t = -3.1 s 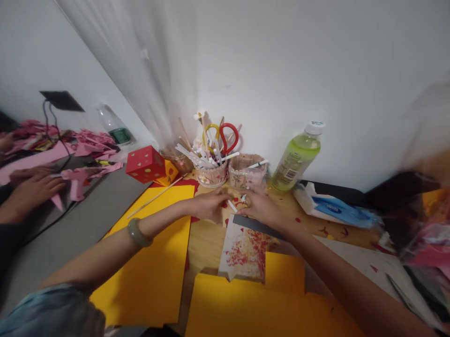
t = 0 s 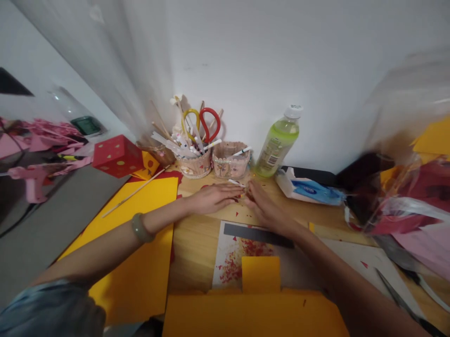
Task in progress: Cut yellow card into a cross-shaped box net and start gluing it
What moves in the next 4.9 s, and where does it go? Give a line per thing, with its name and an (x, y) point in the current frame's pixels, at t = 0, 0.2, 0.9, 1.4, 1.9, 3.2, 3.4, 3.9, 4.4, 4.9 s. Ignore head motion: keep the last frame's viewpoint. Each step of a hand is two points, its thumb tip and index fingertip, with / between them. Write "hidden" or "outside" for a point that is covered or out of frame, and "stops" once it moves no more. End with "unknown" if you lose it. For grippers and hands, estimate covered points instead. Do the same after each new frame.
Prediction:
gray ruler: (257, 235) (257, 235) (257, 235) (257, 235) (257, 235) (238, 206) (237, 205) (242, 254) stops
bunch of white and red paper scraps: (239, 188) (236, 190) (224, 197) (235, 192) (246, 195) (236, 189) stops
left hand: (233, 201)/(243, 194) (213, 190)/(223, 186) (207, 195)/(214, 191) (229, 196)/(233, 190) (247, 214)/(251, 188) (220, 205)/(223, 197) (219, 199)/(222, 199) (234, 215)/(239, 204) (227, 202)/(227, 185) (227, 192)/(235, 186)

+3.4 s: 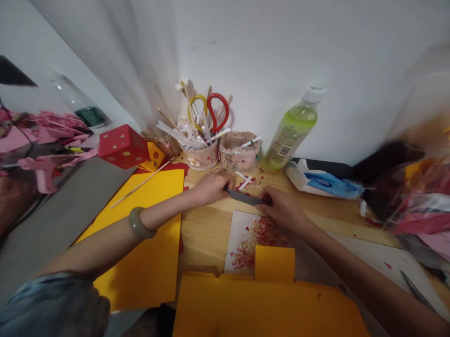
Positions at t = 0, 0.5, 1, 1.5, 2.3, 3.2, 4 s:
gray ruler: (246, 198) (253, 247) stops
small pink woven basket: (238, 152) (238, 152) (238, 152) (238, 152) (250, 138) (254, 135) (241, 151)
bunch of white and red paper scraps: (244, 181) (244, 181) (244, 181) (247, 183) (247, 188) (247, 188) (250, 198)
left hand: (227, 191)/(230, 191) (243, 208)/(249, 197) (236, 195)/(236, 178) (236, 185)/(244, 179) (233, 143)/(235, 139) (238, 139)/(241, 137) (231, 157)/(233, 156)
right hand: (256, 201)/(261, 202) (282, 213)/(277, 203) (294, 205)/(286, 203) (250, 183)/(251, 166) (251, 176)/(250, 165) (242, 163)/(240, 156) (250, 190)/(248, 174)

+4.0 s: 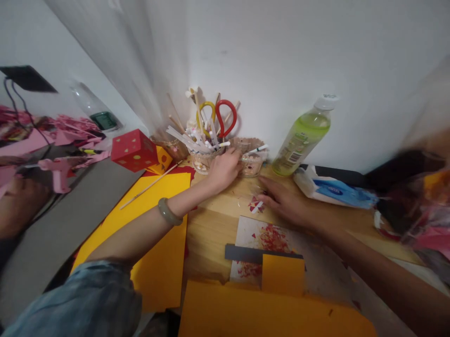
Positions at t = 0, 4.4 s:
bunch of white and red paper scraps: (257, 204) (276, 203)
left hand: (238, 162)/(240, 161) (260, 209)/(267, 196)

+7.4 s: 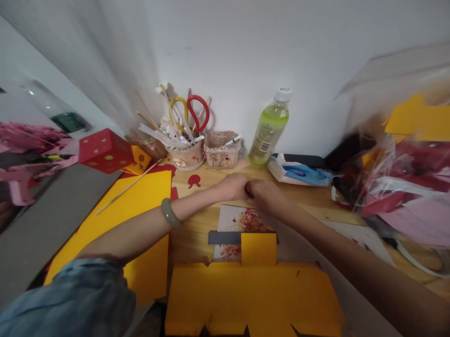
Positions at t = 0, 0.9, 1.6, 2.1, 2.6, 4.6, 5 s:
bunch of white and red paper scraps: (248, 189) outside outside hidden hidden hidden hidden

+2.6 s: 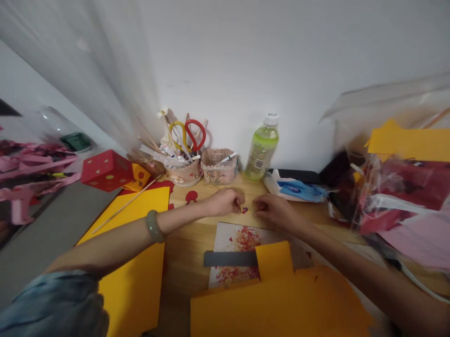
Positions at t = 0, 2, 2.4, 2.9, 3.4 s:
yellow cross-shaped card net: (278, 301) (278, 301) (278, 301) (278, 301) (273, 291)
white cutting mat: (301, 257) (301, 257) (301, 257) (301, 257) (320, 320)
left hand: (246, 210)/(242, 209) (220, 213)/(223, 219) (272, 170)/(271, 174) (397, 80)/(411, 82) (225, 319)/(258, 294)
right hand: (250, 210)/(251, 207) outside outside outside outside

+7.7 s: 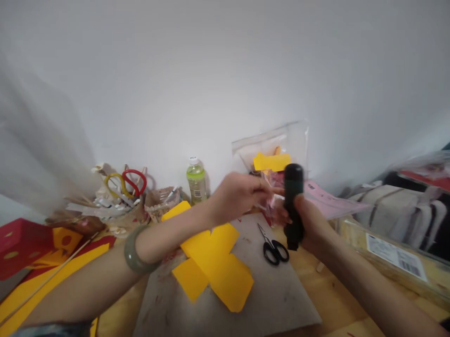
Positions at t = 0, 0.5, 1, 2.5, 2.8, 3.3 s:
yellow cross-shaped card net: (209, 253) (209, 253) (209, 253) (205, 244) (217, 242) (219, 242)
black utility knife: (294, 204) (347, 209) (347, 211) (245, 231) (242, 244) (248, 263)
left hand: (268, 190)/(273, 194) (298, 115)/(289, 128) (302, 101)/(284, 116) (214, 321)/(221, 303) (205, 312)/(208, 301) (206, 308)/(207, 302)
right hand: (288, 192)/(275, 198) (325, 206)/(321, 212) (324, 206)/(319, 214) (223, 248)/(221, 242) (216, 258)/(219, 248) (219, 273)/(216, 269)

